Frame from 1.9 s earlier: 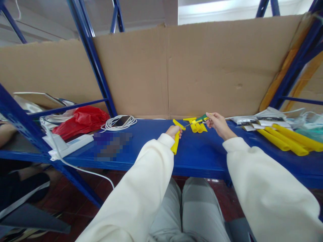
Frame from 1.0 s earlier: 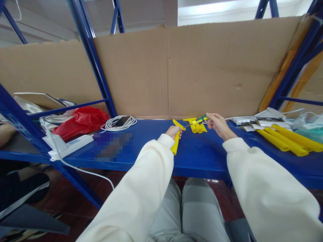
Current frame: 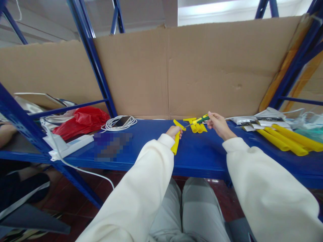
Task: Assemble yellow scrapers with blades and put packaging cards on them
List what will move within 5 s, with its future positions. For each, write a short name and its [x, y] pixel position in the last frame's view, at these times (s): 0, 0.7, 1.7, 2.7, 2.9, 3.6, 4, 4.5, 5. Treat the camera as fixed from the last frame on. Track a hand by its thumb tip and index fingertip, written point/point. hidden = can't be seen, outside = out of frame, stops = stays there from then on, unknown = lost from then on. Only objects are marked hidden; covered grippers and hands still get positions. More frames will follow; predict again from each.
green and yellow screwdriver: [200, 120] [200, 120] [199, 120] [199, 122] [199, 122] [199, 122] [199, 122] [199, 123] [191, 131]
right hand: [206, 111]/[208, 116] [206, 111]/[208, 116] [205, 112]/[205, 116] [203, 113]/[204, 118] [202, 113]/[204, 119] [202, 113]/[204, 118] [202, 112]/[205, 119] [202, 113]/[206, 120] [193, 130]/[197, 131]

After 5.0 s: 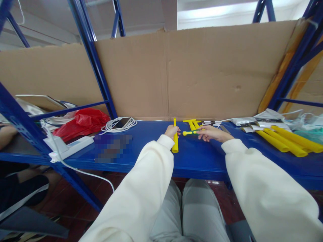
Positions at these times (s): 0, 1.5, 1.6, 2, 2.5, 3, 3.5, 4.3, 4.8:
yellow plastic scraper: [175, 136] [183, 130] [183, 131] [183, 130] [184, 130] [187, 130] stops
left hand: [179, 130]/[180, 127] [184, 133]/[188, 128] [183, 133]/[188, 128] [184, 133]/[189, 128] [184, 134]/[189, 128] [185, 134]/[192, 131] [186, 134]/[192, 131] [186, 134]/[193, 130] [186, 133]/[193, 128]
right hand: [193, 131]/[196, 132] [219, 130]/[216, 127] [220, 130]/[216, 127] [219, 131]/[216, 128] [216, 131]/[216, 133] [196, 127]/[197, 128] [194, 130]/[195, 131] [192, 129]/[194, 129] [191, 127]/[194, 125]

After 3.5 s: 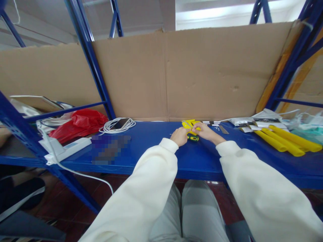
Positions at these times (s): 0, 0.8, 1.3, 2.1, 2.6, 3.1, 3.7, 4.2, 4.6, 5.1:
yellow plastic scraper: [187, 130] [187, 130] [187, 129] [186, 128] [179, 135] stops
left hand: [185, 135]/[191, 131] [185, 135]/[192, 131] [185, 134]/[192, 128] [183, 135]/[191, 127] [181, 132]/[184, 122] [183, 132]/[180, 122] [186, 130]/[183, 120] [187, 130]/[185, 121] stops
right hand: [193, 130]/[194, 131] [191, 129]/[193, 130] [190, 128]/[193, 125] [192, 127]/[193, 124] [221, 126]/[219, 126] [219, 131]/[218, 130] [215, 130]/[214, 131] [215, 130]/[213, 130] [202, 123]/[200, 124] [187, 121]/[188, 122]

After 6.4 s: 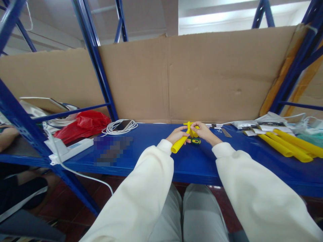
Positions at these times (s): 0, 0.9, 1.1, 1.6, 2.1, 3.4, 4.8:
green and yellow screwdriver: [194, 141] [194, 141] [194, 141] [194, 141] [193, 137] [201, 122] [202, 122]
left hand: [189, 135]/[189, 127] [190, 135]/[190, 127] [188, 134]/[189, 126] [185, 132]/[183, 124] stops
right hand: [190, 127]/[191, 128] [189, 127]/[190, 127] [188, 126]/[190, 126] [191, 132]/[195, 133] [192, 140]/[195, 139] [204, 116]/[207, 120] [206, 121]/[207, 119]

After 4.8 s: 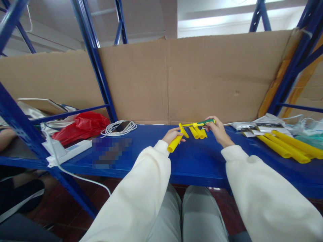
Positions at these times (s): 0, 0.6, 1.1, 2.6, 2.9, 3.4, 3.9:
right hand: [205, 123]/[206, 120] [207, 114]/[205, 123] [207, 117]/[205, 123] [205, 117]/[206, 120] [205, 117]/[208, 122] [205, 117]/[207, 120] [207, 116]/[207, 121]

